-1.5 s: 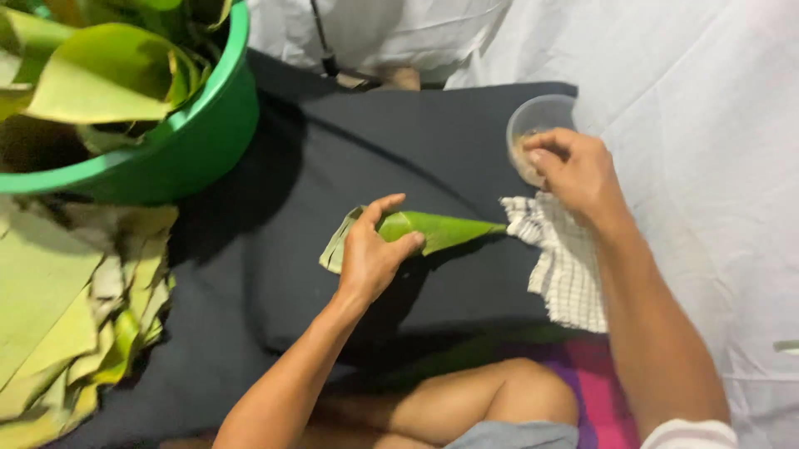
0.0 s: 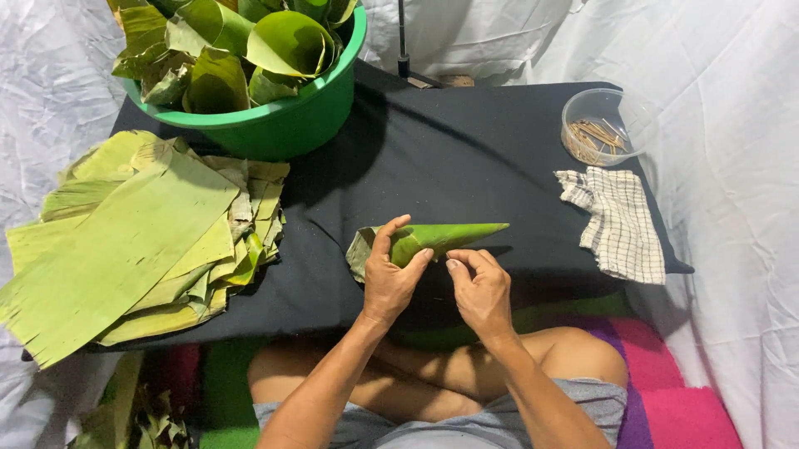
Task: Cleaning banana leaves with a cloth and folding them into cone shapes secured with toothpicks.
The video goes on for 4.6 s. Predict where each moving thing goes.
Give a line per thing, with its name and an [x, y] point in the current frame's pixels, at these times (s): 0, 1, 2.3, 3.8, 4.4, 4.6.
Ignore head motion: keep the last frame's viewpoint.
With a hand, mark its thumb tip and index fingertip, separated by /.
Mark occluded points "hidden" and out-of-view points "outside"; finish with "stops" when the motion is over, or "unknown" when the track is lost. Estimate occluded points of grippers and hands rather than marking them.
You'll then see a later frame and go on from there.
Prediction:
rolled banana leaf cone: [422, 241] [437, 249] [431, 206] [459, 249] [466, 271] [459, 239]
left hand: [433, 255]/[408, 219] [438, 250]/[421, 230] [347, 187]/[319, 164] [414, 290]/[426, 235] [436, 315]/[438, 265] [429, 288]/[429, 253]
right hand: [451, 264]/[448, 258] [458, 268]/[455, 259] [474, 266]/[476, 249] [464, 271]/[479, 242] [483, 236]/[485, 222] [523, 209]/[512, 206]

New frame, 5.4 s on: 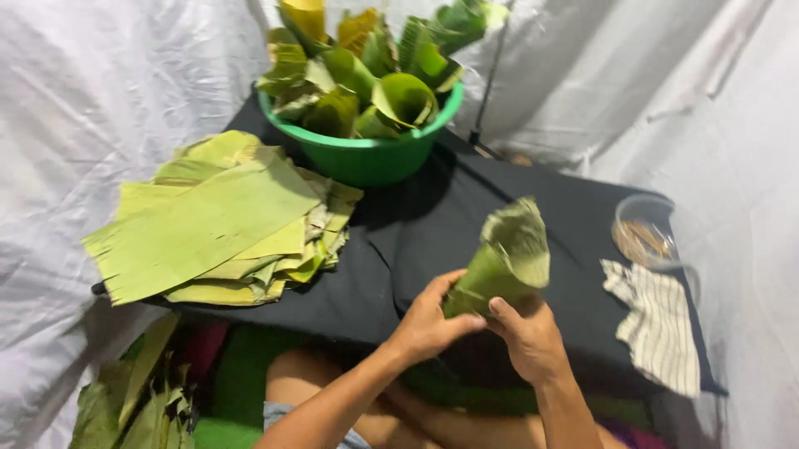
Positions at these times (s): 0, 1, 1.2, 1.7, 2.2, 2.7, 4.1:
rolled banana leaf cone: [499, 264] [340, 25] [339, 54] [351, 79] [345, 86] stops
flat banana leaf sheet: [206, 228] [206, 228] [206, 228] [206, 228] [206, 228] [229, 208] [250, 232]
left hand: [475, 325]/[469, 275] [354, 84]/[326, 15] [341, 103]/[321, 45] [335, 116]/[331, 73] [283, 125]/[272, 87] [120, 239]/[77, 230] [146, 280]/[127, 263]
right hand: [497, 305]/[494, 279] [335, 88]/[347, 59] [339, 114]/[350, 71] [362, 116]/[382, 54] [325, 132]/[334, 88] [317, 182]/[318, 165] [348, 216]/[352, 210]

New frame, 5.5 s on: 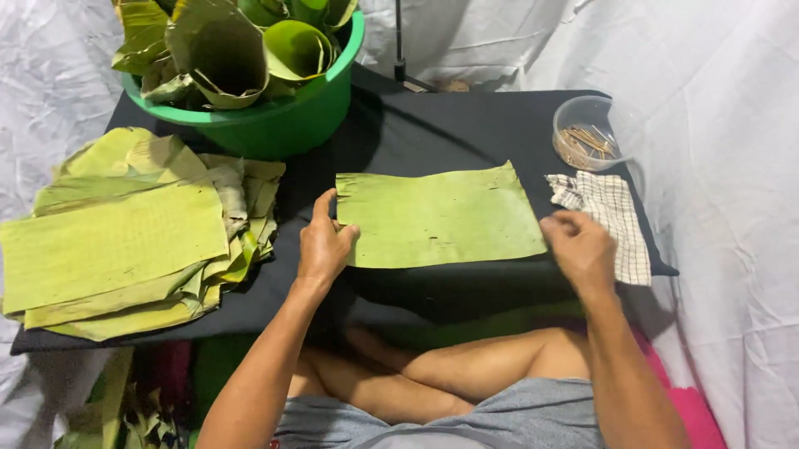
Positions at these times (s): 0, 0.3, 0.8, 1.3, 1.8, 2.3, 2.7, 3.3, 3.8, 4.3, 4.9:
flat banana leaf sheet: [437, 218] [462, 218] [459, 215] [450, 202] stops
white checkered cloth: [609, 222] [606, 213] [477, 229] [434, 233] [437, 221] [481, 200] [512, 199] [532, 207] [428, 219] [448, 216] [525, 211]
left hand: [357, 230]/[334, 193] [377, 232]/[356, 186] [381, 234]/[377, 212] [382, 231]/[379, 205] [392, 238]/[382, 213] [393, 235]/[382, 212] [395, 236]/[383, 212] [395, 238]/[385, 214] [393, 248]/[384, 222] [395, 236]/[378, 206] [393, 235]/[377, 206]
right hand: [544, 224]/[556, 218] [580, 219]/[587, 200] [477, 215]/[477, 197] [399, 234]/[404, 206] [410, 218]/[410, 191] [458, 195]/[463, 169] [488, 190]/[496, 168] [508, 198]/[513, 175] [422, 204]/[413, 185] [422, 209]/[423, 187] [501, 197]/[503, 177]

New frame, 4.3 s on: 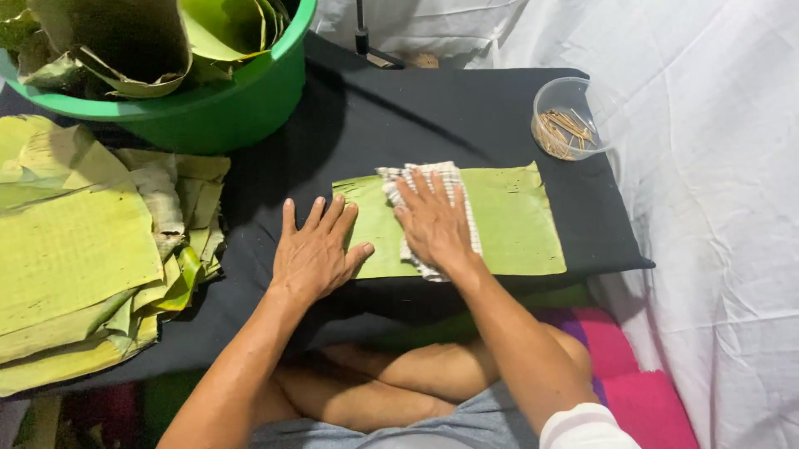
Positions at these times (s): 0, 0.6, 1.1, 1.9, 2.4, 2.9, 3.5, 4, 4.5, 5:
white checkered cloth: [431, 217] [514, 210] [442, 237] [381, 245] [392, 244] [473, 229] [407, 244] [380, 224] [450, 184] [494, 183]
left hand: [371, 244]/[351, 207] [369, 243]/[349, 207] [356, 237]/[343, 209] [344, 238]/[336, 209] stops
right hand: [401, 210]/[401, 184] [488, 194]/[490, 171] [422, 228]/[429, 202] [354, 241]/[361, 210] [365, 244]/[377, 207] [450, 224]/[467, 192] [381, 240]/[394, 207] [360, 221]/[367, 188] [430, 179]/[442, 151] [475, 173]/[491, 148]

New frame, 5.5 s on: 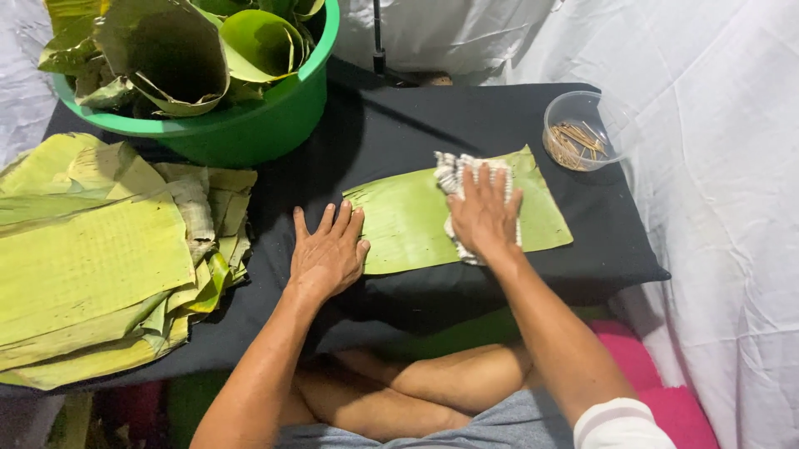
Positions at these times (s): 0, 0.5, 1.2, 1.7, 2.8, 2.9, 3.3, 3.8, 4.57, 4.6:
flat banana leaf sheet: [454, 213] [454, 213] [454, 213] [454, 213] [454, 213] [454, 213] [448, 225] [433, 146] [441, 204] [441, 204]
white checkered cloth: [478, 203] [406, 235] [511, 226] [412, 229] [603, 238] [608, 240] [608, 240] [608, 240] [586, 224] [589, 220]
left hand: [364, 242]/[356, 213] [365, 242]/[356, 220] [362, 243]/[356, 212] [364, 243]/[355, 215] [372, 236]/[368, 212] [373, 224]/[372, 193] [352, 211]/[368, 196] [328, 165]/[341, 164] [369, 271]/[362, 247] [371, 273]/[362, 248]
right hand: [454, 197]/[470, 171] [379, 234]/[390, 202] [485, 221]/[504, 193] [385, 228]/[391, 198] [545, 224]/[552, 194] [519, 214]/[517, 187] [503, 203]/[484, 163] [539, 152]/[535, 156] [594, 224]/[597, 210] [601, 223]/[606, 208]

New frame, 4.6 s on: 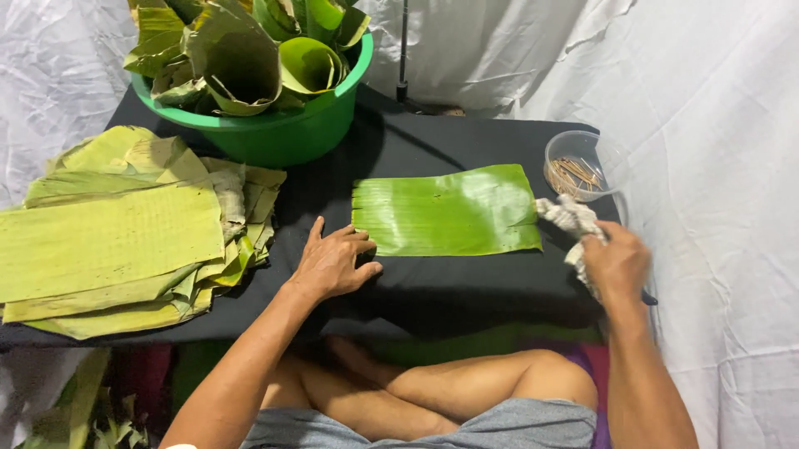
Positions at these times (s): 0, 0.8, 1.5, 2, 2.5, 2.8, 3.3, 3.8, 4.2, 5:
white checkered cloth: [578, 234] [407, 211] [509, 208] [485, 199] [444, 199] [499, 200] [420, 212] [488, 212] [509, 213] [500, 207]
left hand: [378, 267]/[372, 246] [372, 220]/[366, 214] [372, 223]/[369, 204] stops
right hand: [591, 240]/[596, 227] [380, 215]/[383, 192] [488, 202]/[496, 183] [486, 195]/[487, 172] [421, 195]/[428, 174] [476, 193]/[486, 173] [421, 205]/[415, 189] [467, 206]/[477, 187] [508, 204]/[508, 184] [475, 198]/[485, 177]

